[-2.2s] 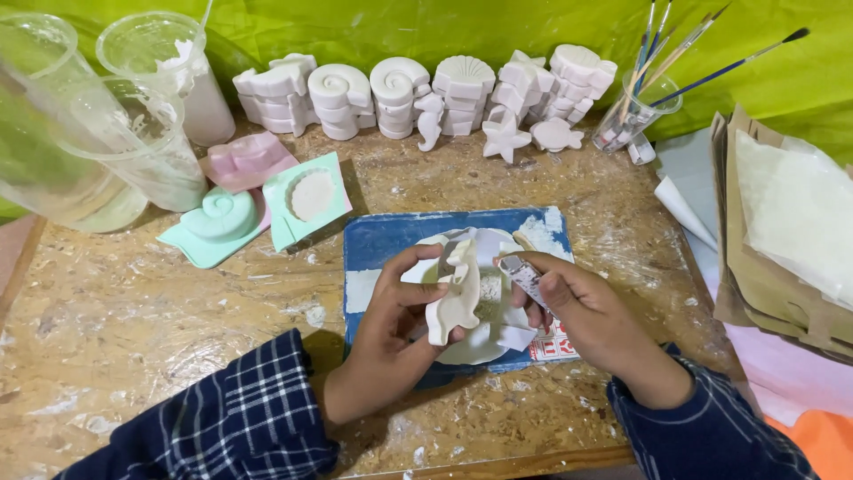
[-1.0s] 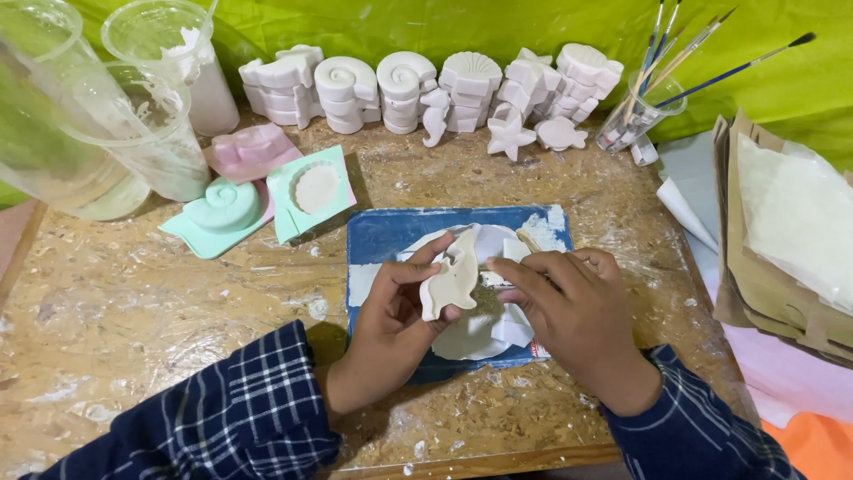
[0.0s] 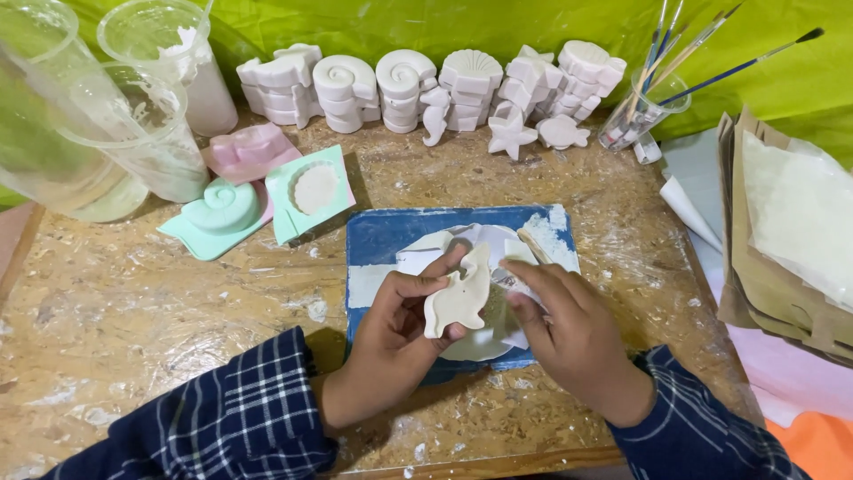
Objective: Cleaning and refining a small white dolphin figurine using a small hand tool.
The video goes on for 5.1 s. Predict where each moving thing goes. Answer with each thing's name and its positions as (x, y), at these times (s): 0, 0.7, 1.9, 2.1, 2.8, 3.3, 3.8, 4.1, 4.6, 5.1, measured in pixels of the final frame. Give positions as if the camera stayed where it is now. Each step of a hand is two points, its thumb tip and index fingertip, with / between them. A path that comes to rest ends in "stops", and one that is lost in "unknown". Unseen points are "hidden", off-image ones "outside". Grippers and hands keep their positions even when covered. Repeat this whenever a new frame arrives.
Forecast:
small plaster-speckled craft knife: (524, 289) (560, 293) (510, 317) (508, 307) (505, 314) (504, 311) (498, 323) (498, 319) (499, 321) (502, 311)
right hand: (514, 303)/(509, 266) (564, 256)/(522, 257) (495, 325)/(495, 290) (495, 319)/(497, 280) (493, 312)/(492, 283) (495, 308)/(491, 281) (493, 320)/(484, 292) (494, 314)/(489, 287) (501, 316)/(490, 292) (498, 305)/(494, 280)

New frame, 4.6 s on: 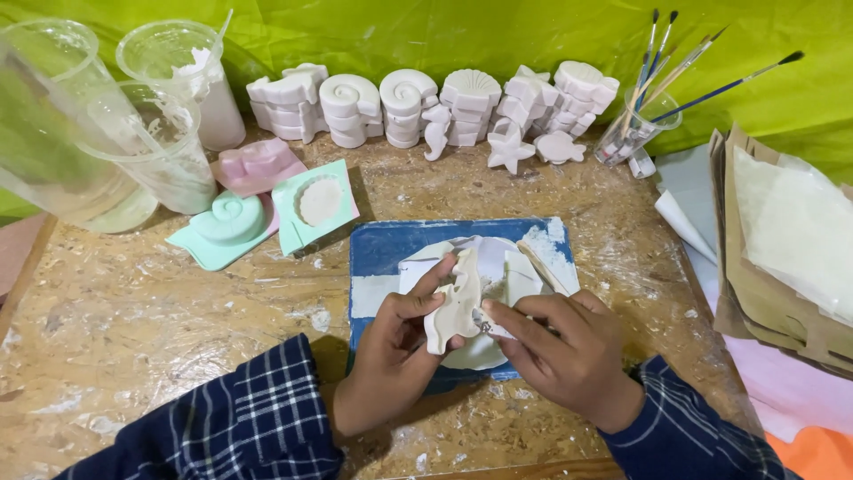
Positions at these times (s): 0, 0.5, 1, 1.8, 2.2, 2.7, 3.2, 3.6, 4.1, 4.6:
small plaster-speckled craft knife: (500, 331) (502, 321) (507, 315) (507, 324) (521, 313) (508, 329) (514, 312) (502, 337) (508, 321) (506, 316)
right hand: (501, 326)/(490, 302) (498, 316)/(494, 290) (503, 311)/(498, 287) (503, 322)/(497, 296) (508, 313)/(508, 285) (496, 330)/(499, 301) (504, 310)/(501, 286) (500, 328)/(497, 308) (499, 319)/(499, 294) (500, 317)/(497, 294)

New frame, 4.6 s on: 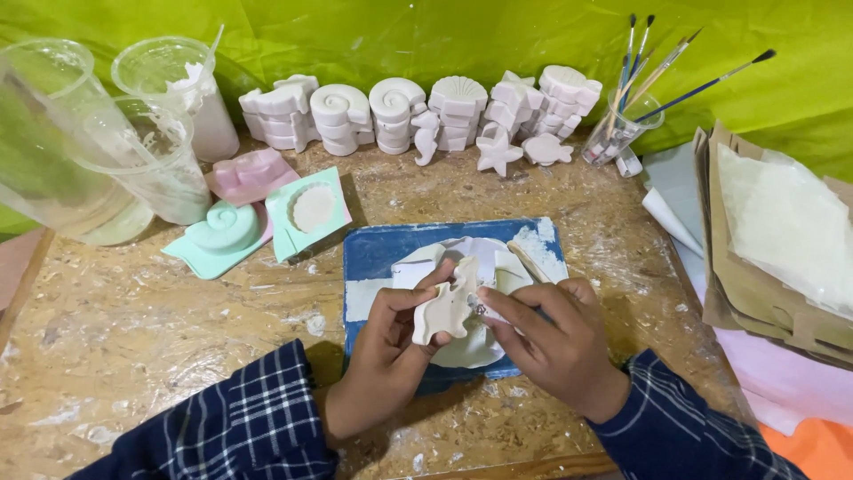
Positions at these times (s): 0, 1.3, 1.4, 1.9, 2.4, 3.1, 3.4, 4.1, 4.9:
small plaster-speckled craft knife: (494, 313) (491, 333) (493, 329) (496, 327) (508, 305) (506, 311) (505, 311) (512, 305) (499, 322)
right hand: (489, 315)/(485, 291) (490, 325)/(484, 306) (490, 323)/(484, 303) (489, 322)/(488, 299) (499, 305)/(499, 279) (495, 311)/(493, 286) (499, 308)/(496, 286) (502, 304)/(499, 281) (490, 320)/(489, 296)

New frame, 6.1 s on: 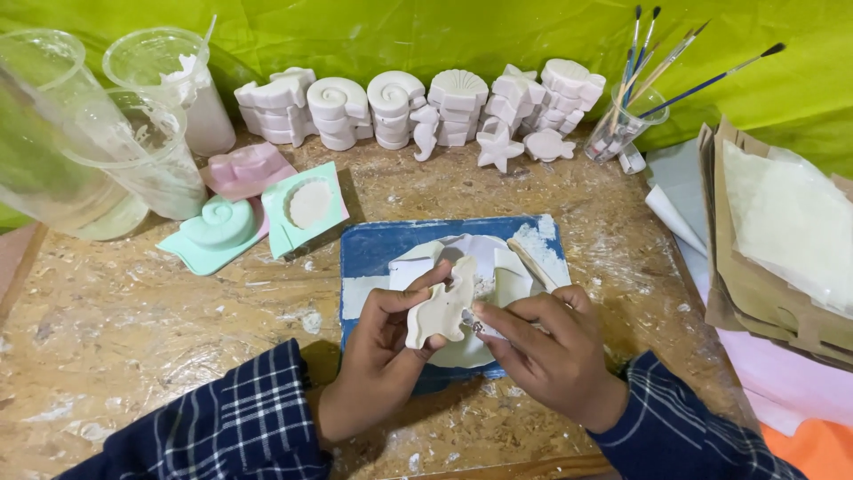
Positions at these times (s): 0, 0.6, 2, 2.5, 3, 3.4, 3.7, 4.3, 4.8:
small plaster-speckled craft knife: (492, 332) (496, 322) (492, 325) (492, 329) (513, 294) (502, 311) (506, 301) stops
left hand: (437, 336)/(427, 307) (439, 342)/(432, 311) (446, 348)/(443, 317) (445, 348)/(441, 318) (440, 346)/(435, 318) (439, 342)/(436, 310) (438, 345)/(435, 310) (444, 346)/(439, 316) (446, 349)/(441, 318)
right hand: (486, 325)/(483, 302) (489, 323)/(487, 294) (484, 329)/(487, 297) (484, 331)/(485, 299) (501, 298)/(500, 270) (497, 303)/(495, 277) stops

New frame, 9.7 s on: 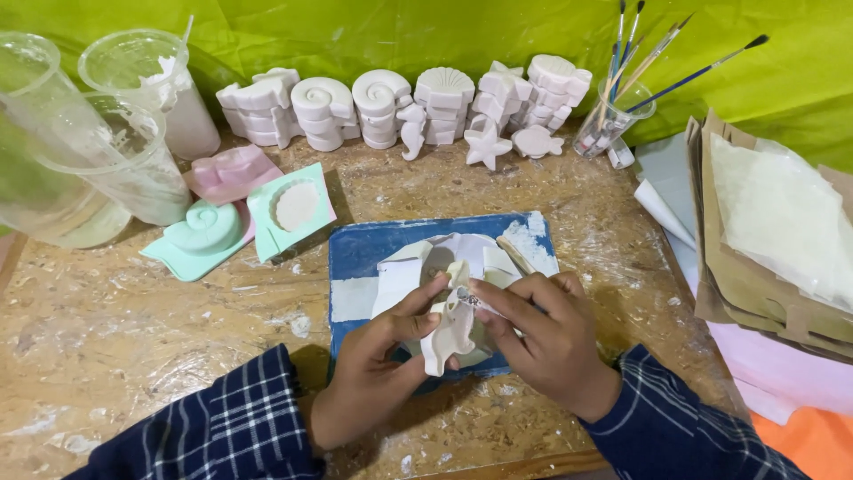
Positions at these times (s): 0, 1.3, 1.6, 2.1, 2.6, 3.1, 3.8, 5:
small plaster-speckled craft knife: (488, 308) (484, 324) (476, 340) (484, 332) (483, 330) (478, 334) (467, 357) (478, 335)
left hand: (435, 350)/(438, 329) (441, 356)/(435, 342) stops
right hand: (485, 307)/(476, 282) (476, 331)/(472, 301) (475, 338)/(468, 310) (474, 333)/(475, 303) (476, 332)/(475, 301) (472, 335)/(469, 305) (468, 347)/(459, 328) (482, 329)/(475, 306)

